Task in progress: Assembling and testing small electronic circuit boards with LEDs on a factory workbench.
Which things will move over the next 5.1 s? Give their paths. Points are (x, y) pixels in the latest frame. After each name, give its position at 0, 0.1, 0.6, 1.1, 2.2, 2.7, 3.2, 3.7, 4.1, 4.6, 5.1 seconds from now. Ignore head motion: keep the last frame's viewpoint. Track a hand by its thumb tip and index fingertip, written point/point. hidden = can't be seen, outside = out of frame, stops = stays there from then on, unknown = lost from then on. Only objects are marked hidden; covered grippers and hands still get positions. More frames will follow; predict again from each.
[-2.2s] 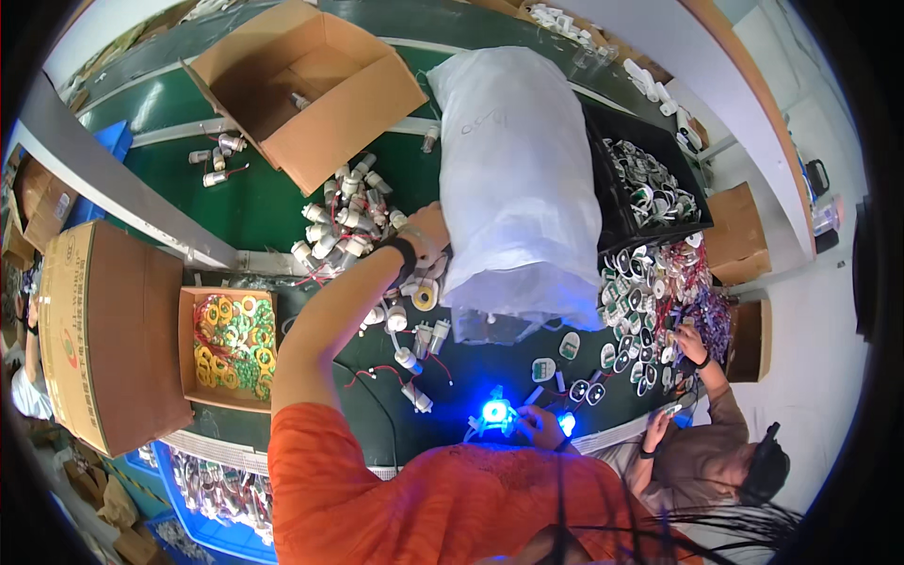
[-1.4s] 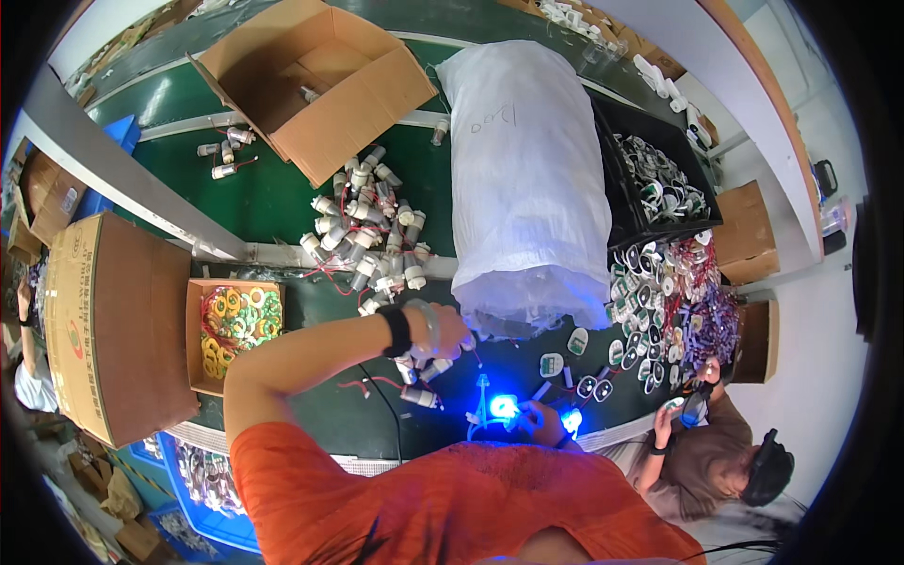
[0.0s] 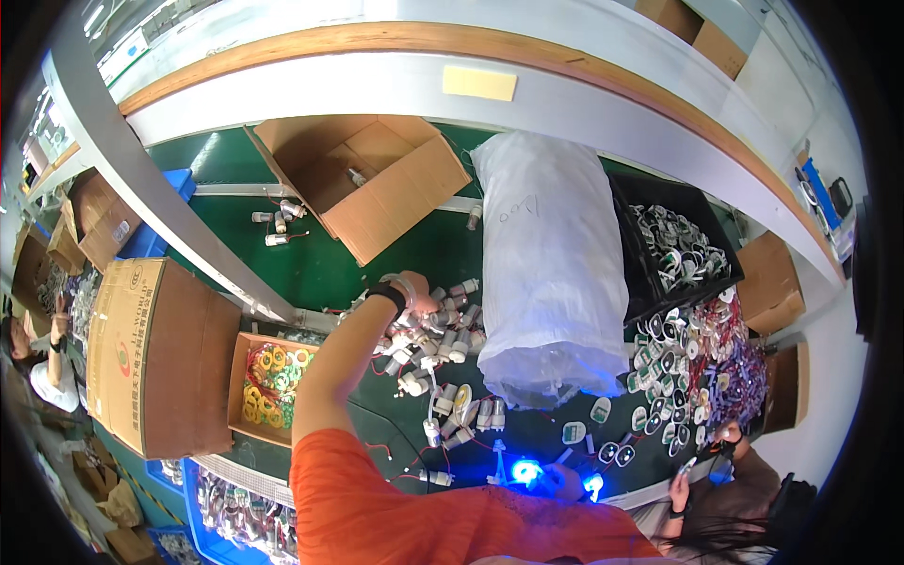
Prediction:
white mini pump with wires: hidden (354, 293) (354, 293) (354, 293) (354, 293) (358, 287) (532, 529) (575, 558) (577, 551) (565, 547) (573, 548)
bunch of white mini pumps: (424, 336) (418, 346) (410, 367) (386, 358) (400, 389) (405, 370) stops
left hand: (434, 311)/(410, 306) (431, 328)/(410, 321) (447, 319)/(436, 312) (475, 230)/(476, 222) (420, 332)/(410, 331) (355, 293)/(347, 284) (483, 516)/(489, 485) (515, 533)/(523, 513) (519, 527)/(529, 506) (517, 531)/(521, 507) (526, 531)/(525, 510)
right hand: (604, 470)/(604, 463) (612, 472)/(613, 465) (663, 477)/(665, 470) (701, 406)/(703, 399) (644, 485)/(651, 474) (533, 486)/(531, 482) (541, 508)/(532, 500) (541, 528)/(539, 521) (542, 522)/(542, 514) stops

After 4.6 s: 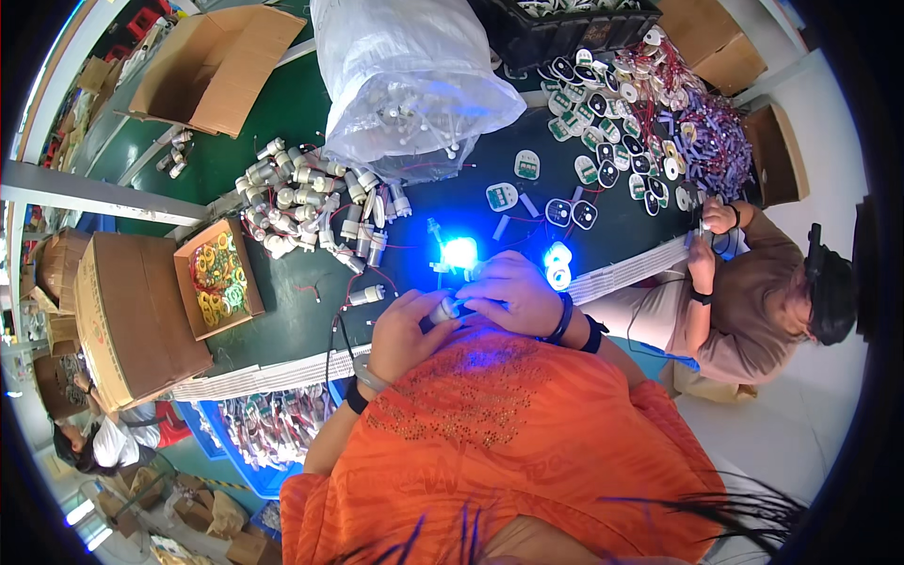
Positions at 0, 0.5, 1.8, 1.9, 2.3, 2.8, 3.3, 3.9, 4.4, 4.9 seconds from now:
white mini pump with wires: (445, 309) (460, 310) (465, 326) (464, 327) (464, 330) (457, 334) (466, 323) (496, 318) hidden hidden
left hand: (455, 326)/(447, 293) (466, 323)/(452, 295) (469, 331)/(461, 301) (469, 332)/(462, 303) (467, 338)/(464, 309) (467, 345)/(464, 314) (466, 326)/(454, 282) (464, 321)/(461, 315) (419, 276)/(431, 266) (407, 281)/(412, 269)
right hand: (472, 307)/(465, 298) (474, 303)/(474, 302) (482, 315)/(479, 314) (481, 317)/(478, 315) (475, 326)/(482, 325) (467, 327)/(475, 332) (462, 333)/(456, 304) (461, 328)/(453, 312) (494, 287)/(484, 294) (525, 255)/(509, 264)

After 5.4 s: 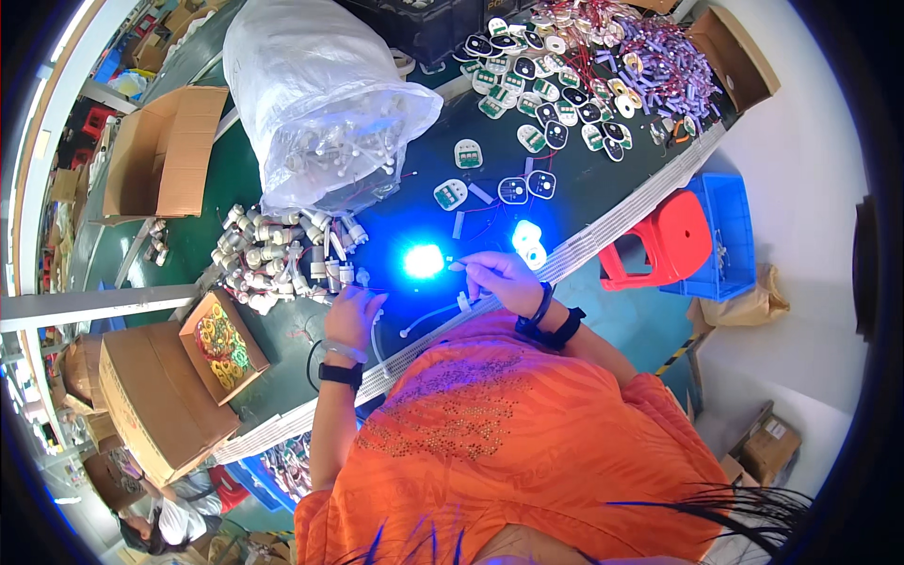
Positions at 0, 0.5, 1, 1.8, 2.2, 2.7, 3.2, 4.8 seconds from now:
oval circuit board with blue LED: (424, 261) (427, 258) (416, 269) (397, 289) (413, 286) (417, 284) stops
left hand: (385, 303)/(373, 301) (425, 260)/(417, 240) (500, 209)/(502, 184) (376, 301)/(373, 286) (410, 304)/(413, 300) (412, 306)/(415, 307) (415, 306)/(411, 289) (412, 300)/(410, 283)
right hand: (471, 269)/(455, 266) (460, 309)/(456, 321) (465, 328)/(461, 326) (427, 295)/(425, 291) (428, 295)/(425, 289) (431, 307)/(426, 300) (428, 291)/(431, 287) (431, 291)/(430, 286)

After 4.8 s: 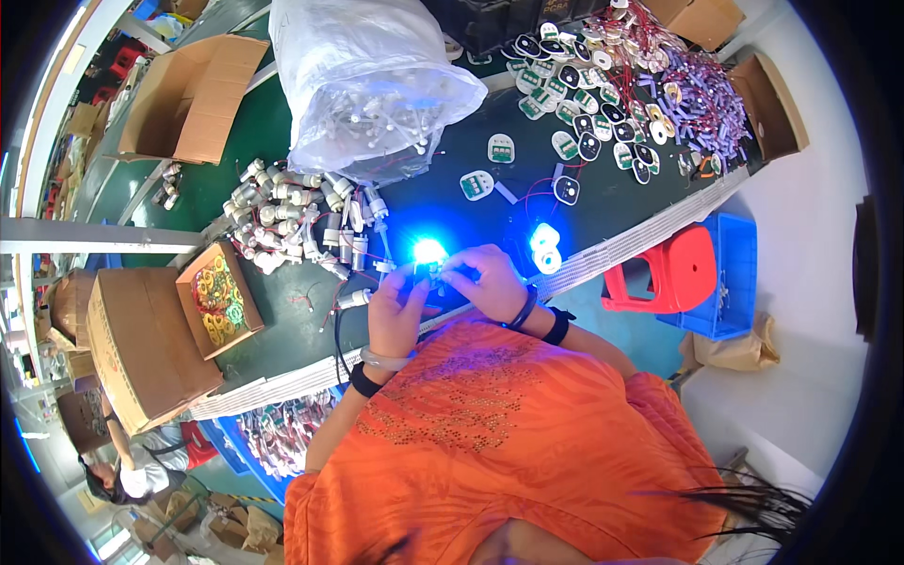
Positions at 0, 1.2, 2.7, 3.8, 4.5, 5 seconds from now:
oval circuit board with blue LED: (429, 261) (432, 261) (414, 249) (416, 257) (418, 252) (421, 248)
left hand: (425, 282)/(425, 266) (427, 285)/(426, 264) (413, 265)/(410, 245) (415, 272)/(412, 252) (410, 267)/(407, 244) (412, 262)/(411, 241)
right hand: (447, 277)/(445, 271) (447, 278)/(447, 271) (434, 257)/(434, 253) (431, 261)/(432, 256) (430, 261)/(429, 261) (449, 249)/(446, 243)

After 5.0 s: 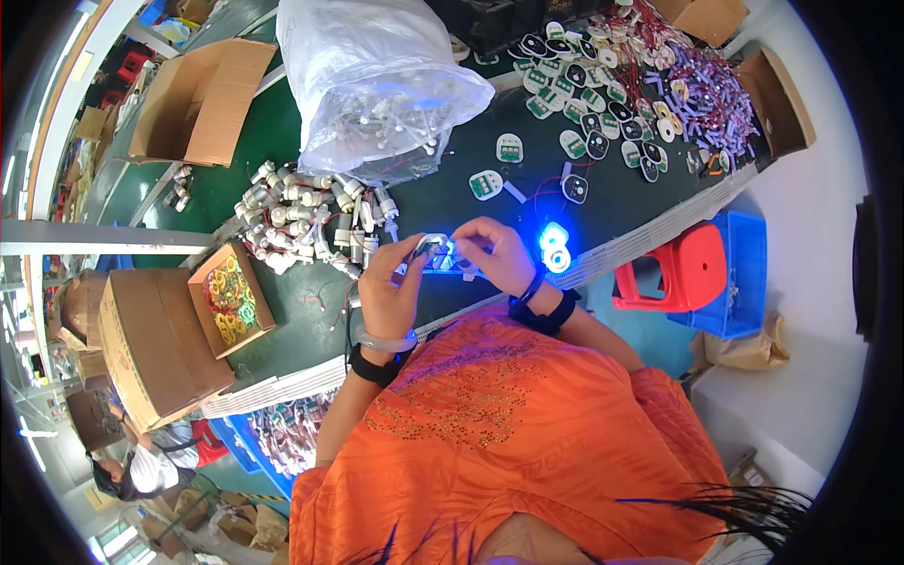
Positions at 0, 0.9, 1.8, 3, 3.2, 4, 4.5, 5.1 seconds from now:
oval circuit board with blue LED: (431, 247) (461, 286) (420, 263) (427, 268) (432, 267) (426, 277) (403, 285) (300, 419)
left hand: (422, 261)/(420, 240) (431, 305)/(442, 277) (398, 275)/(401, 246) (413, 272)/(417, 243) (418, 268)/(421, 241) (414, 279)/(416, 252) (424, 305)/(431, 272) (306, 425)/(315, 412)
right hand: (459, 248)/(455, 243) (453, 246)/(435, 276) (424, 300)/(415, 289) (437, 292)/(424, 290) (442, 289)/(430, 287) (439, 291)/(429, 292) (416, 297)/(405, 297) (388, 350)/(368, 341)

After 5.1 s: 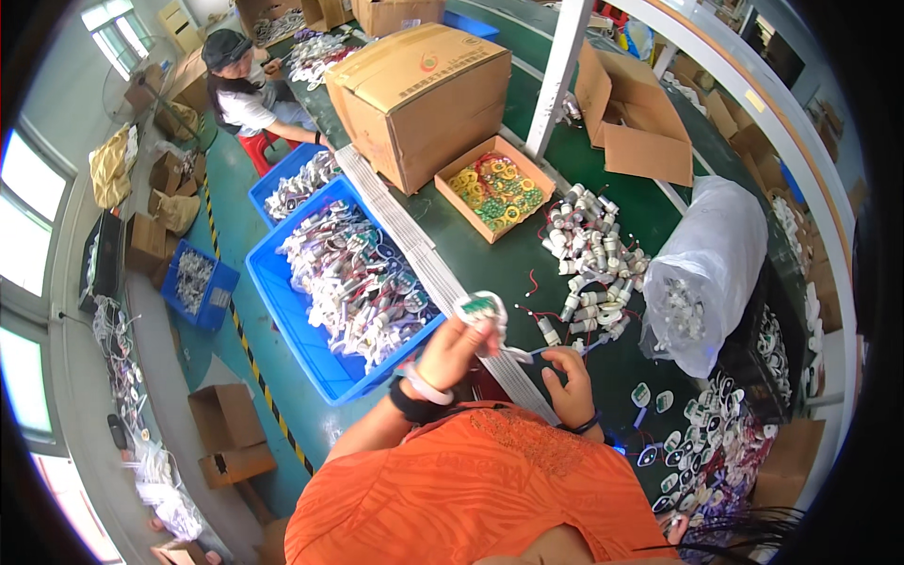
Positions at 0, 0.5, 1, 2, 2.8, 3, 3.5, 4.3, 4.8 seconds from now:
oval circuit board with blue LED: (482, 311) (298, 243) hidden hidden hidden hidden hidden hidden hidden
black and white oval circuit board: (647, 456) (647, 456) (647, 456) (641, 454) (614, 402) (592, 398) (567, 398) stops
clear tubing with white connector: (600, 340) (600, 340) (600, 340) (600, 340) (600, 340) (592, 351) (588, 349) (580, 347) (613, 375)
left hand: (482, 320)/(493, 325) (309, 259)/(298, 253) (356, 257)/(340, 234) (565, 373)/(572, 366) (559, 374)/(562, 366) (566, 353)/(564, 346) (566, 352)/(562, 344) (540, 339)/(549, 336) (531, 337)/(551, 325)
right hand: (547, 373)/(549, 354) (545, 380)/(543, 371) (530, 381)/(529, 381) (629, 457)/(640, 463) (613, 397)/(618, 391) (585, 397)/(590, 396) (587, 391)/(593, 386) (571, 357)/(572, 355) (608, 366)/(602, 362)

